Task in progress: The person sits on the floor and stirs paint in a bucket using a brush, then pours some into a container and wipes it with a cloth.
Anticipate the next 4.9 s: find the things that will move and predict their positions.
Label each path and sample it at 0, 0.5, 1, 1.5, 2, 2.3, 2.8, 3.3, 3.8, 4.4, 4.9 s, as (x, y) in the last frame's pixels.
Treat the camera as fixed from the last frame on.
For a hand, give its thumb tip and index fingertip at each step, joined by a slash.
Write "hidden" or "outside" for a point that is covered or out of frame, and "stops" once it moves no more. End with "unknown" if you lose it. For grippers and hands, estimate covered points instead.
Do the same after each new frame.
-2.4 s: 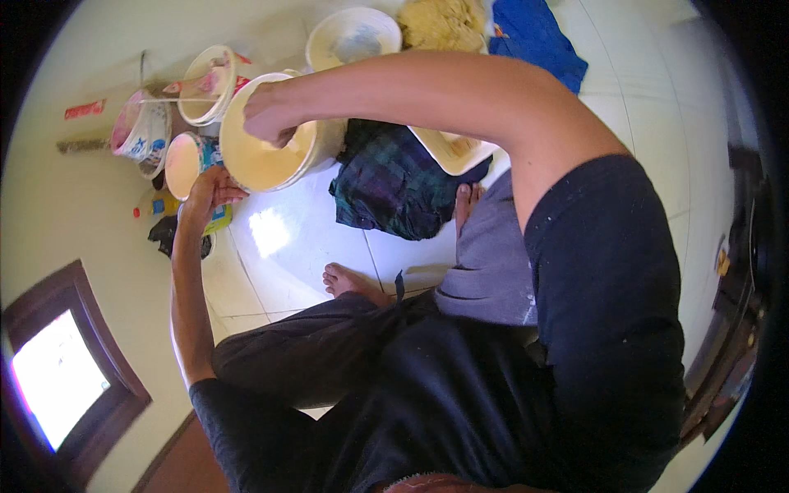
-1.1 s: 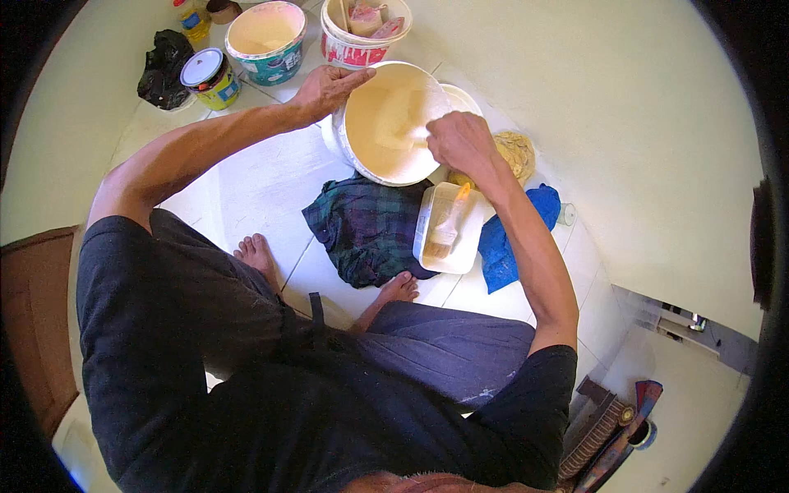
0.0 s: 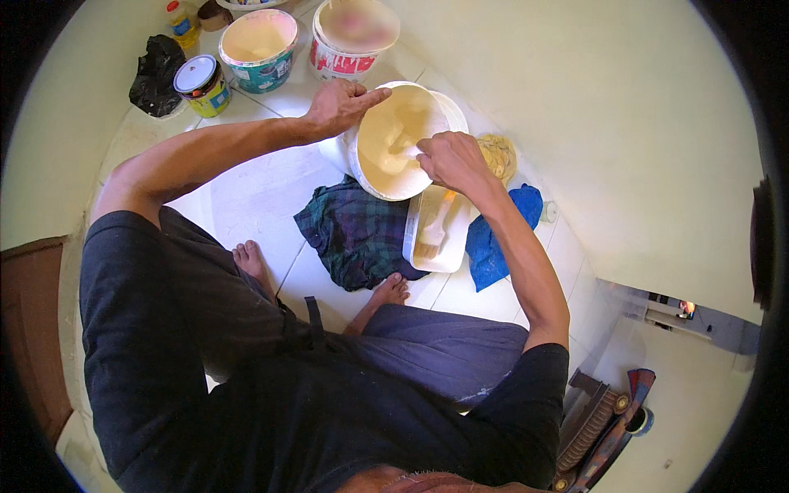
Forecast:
white paint stirrer: (408, 148) (408, 149) (402, 151) (397, 147) (405, 135) (406, 149) (403, 147) (411, 136) (400, 132) (383, 148) (390, 138)
left hand: (387, 92)/(370, 110) (389, 93)/(368, 112) (390, 91)/(369, 113) (391, 94)/(371, 112) (391, 94)/(371, 112) (392, 93)/(374, 111) (388, 92)/(370, 110) (383, 95)/(368, 111) (377, 87)/(367, 104) stops
right hand: (423, 151)/(432, 151) (426, 153)/(433, 155) (421, 154)/(430, 155) (413, 153)/(422, 154) (418, 147)/(425, 148) (421, 156)/(429, 153) (419, 151)/(425, 148) (418, 145)/(422, 142) (406, 135)/(415, 135) (384, 155)/(392, 145) (407, 132)/(413, 128)

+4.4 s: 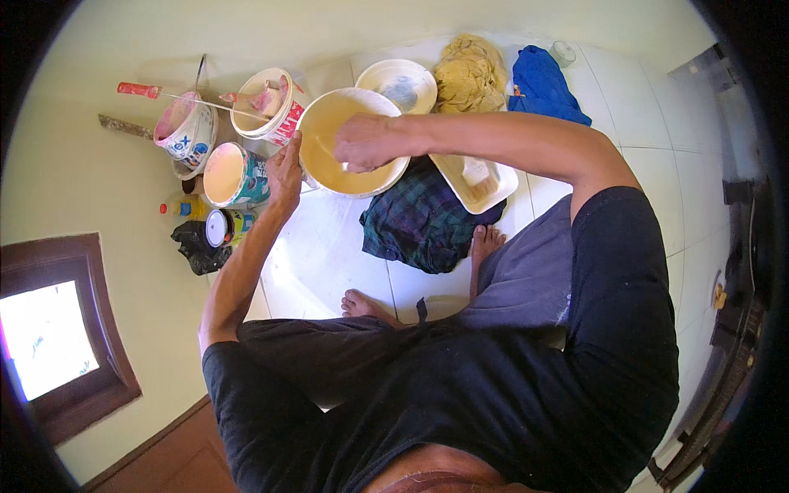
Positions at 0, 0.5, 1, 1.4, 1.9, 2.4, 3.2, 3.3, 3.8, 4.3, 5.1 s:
white bucket of pale yellow paint: (353, 143) (351, 147) (339, 156) (346, 157) (346, 145) (347, 148) (354, 146) (357, 144) (350, 146) stops
white paint stirrer: (344, 164) (346, 150) (349, 137) (354, 137) (340, 132) (341, 137) (343, 143) (345, 144) (353, 147) (362, 150) (364, 142)
left hand: (294, 140)/(307, 147) (296, 136)/(311, 143) (300, 140)/(312, 142) (310, 129)/(318, 150) (292, 139)/(300, 139) (293, 135)/(302, 141) (297, 134)/(311, 141) (300, 131)/(314, 139) (297, 134)/(313, 142) (300, 133)/(315, 143) (305, 133)/(318, 142)
right hand: (350, 166)/(348, 155) (349, 135)/(351, 127) (361, 134)/(365, 125) (358, 135)/(360, 125) (353, 131)/(355, 122) (358, 128)/(357, 120) (360, 145)/(362, 134) (356, 138)/(358, 126) (356, 133)/(359, 121) (369, 138)/(370, 129) (369, 132)/(370, 124)

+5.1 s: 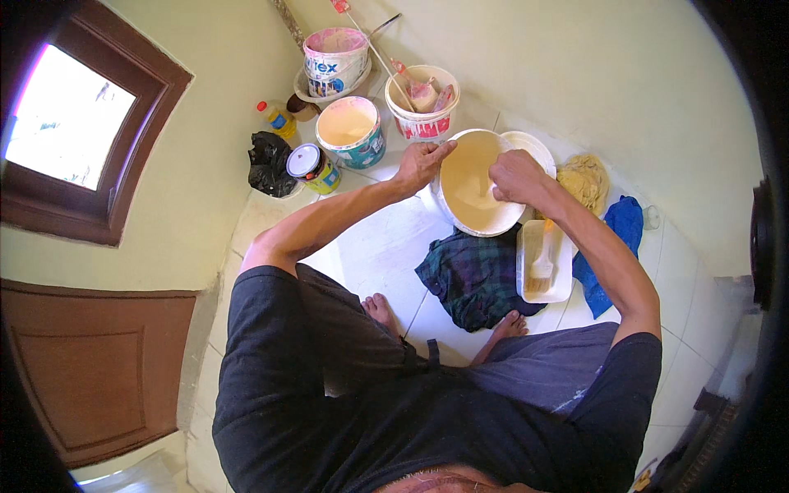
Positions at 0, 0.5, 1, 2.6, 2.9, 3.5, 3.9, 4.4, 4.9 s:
white bucket of pale yellow paint: (481, 182) (467, 177) (448, 175) (448, 175) (448, 175) (450, 173) (466, 180) (468, 179) (475, 186)
white paint stirrer: (492, 189) (490, 175) (481, 174) (482, 174) (478, 178) (471, 182) (475, 185) (481, 189) (486, 194)
teal tub of peach paint: (350, 132) (350, 132) (350, 132) (368, 128) stops
left hand: (452, 145)/(451, 160) (444, 137)/(447, 154) (414, 147)/(401, 156) (332, 127)/(333, 135) (373, 125)/(358, 133) (404, 131)/(406, 155) (422, 133)/(423, 148) (425, 133)/(420, 152) (440, 138)/(426, 157)
right hand: (501, 185)/(506, 179) (505, 173)/(512, 159) (496, 164)/(504, 148) (492, 161)/(499, 144) (487, 171)/(494, 158) (478, 178)/(481, 172) (473, 181)/(475, 168) (484, 187)/(490, 178) (490, 188)/(498, 179)

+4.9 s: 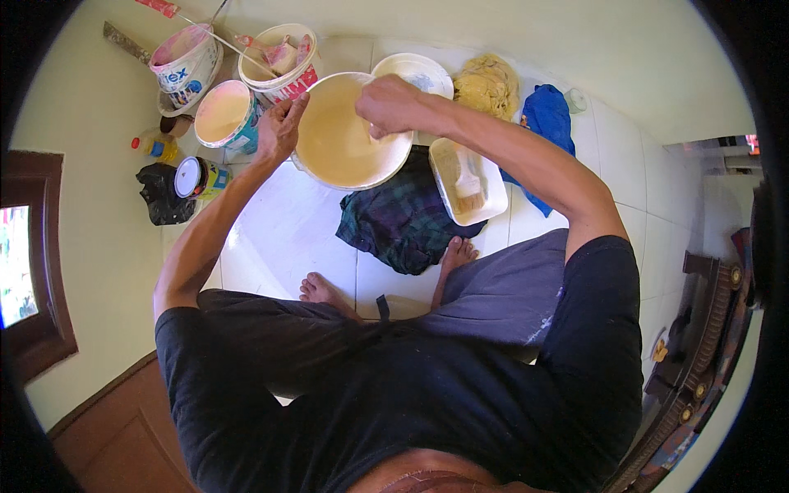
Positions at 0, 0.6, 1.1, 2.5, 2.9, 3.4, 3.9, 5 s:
white paint stirrer: (371, 133) (355, 145) (362, 141) (364, 139) (350, 94) (347, 88) (348, 100) (343, 92)
left hand: (303, 96)/(298, 120) (310, 98)/(305, 119) (309, 97)/(305, 118) (307, 94)/(303, 117) (303, 91)/(307, 107) stops
right hand: (373, 126)/(379, 113) (364, 142)/(362, 127) (372, 134)/(373, 121) (372, 134)/(381, 121) (373, 84)/(377, 64) (373, 73)/(378, 54) (366, 97)/(362, 90) (374, 75)/(365, 63)

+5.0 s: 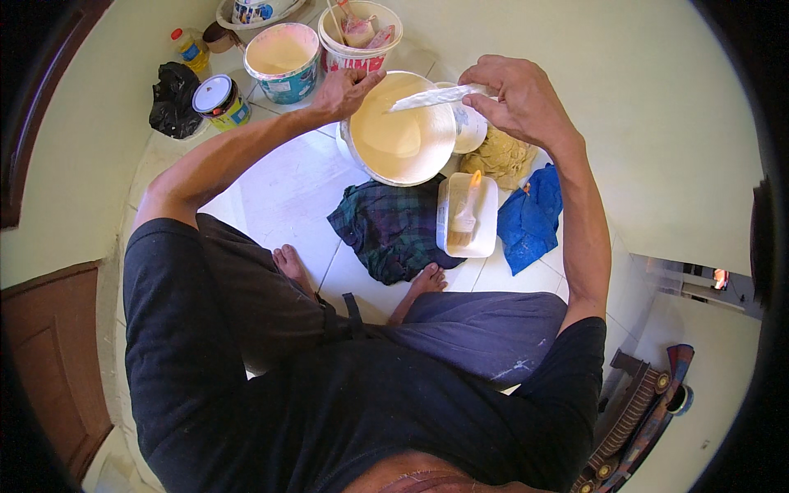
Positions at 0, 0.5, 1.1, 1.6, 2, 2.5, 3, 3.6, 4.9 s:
white bucket of pale yellow paint: (397, 129) (398, 130) (396, 129) (384, 123) stops
white paint stirrer: (439, 96) (440, 96) (404, 137) hidden hidden hidden (388, 143) hidden (398, 126)
left hand: (383, 72)/(371, 88) (382, 76)/(373, 88) (373, 71)/(367, 84) (367, 67)/(357, 84) (364, 68)/(355, 82) (371, 70)/(356, 89) stops
right hand: (474, 99)/(470, 85) (472, 97)/(466, 85) (414, 136)/(420, 130) (406, 144)/(407, 127) (414, 138)/(423, 130) (409, 134)/(415, 126) (403, 143)/(407, 133) (403, 127)/(410, 118) (408, 133)/(415, 125)

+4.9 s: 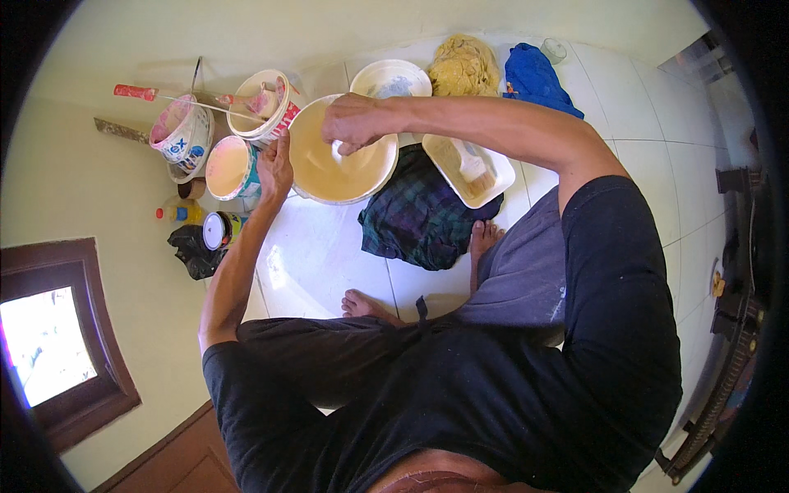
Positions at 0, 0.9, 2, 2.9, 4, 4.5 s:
white paint stirrer: (337, 150) (333, 162) hidden (366, 116) stops
white rectangular tray with paintbrush: (470, 169) (470, 169) (470, 169) (470, 169) (465, 163) (441, 178)
right hand: (348, 148)/(348, 137) (345, 161)/(342, 150) (345, 135)/(343, 124) (371, 119)/(365, 98) (494, 148)/(498, 150) (470, 171)/(480, 164)

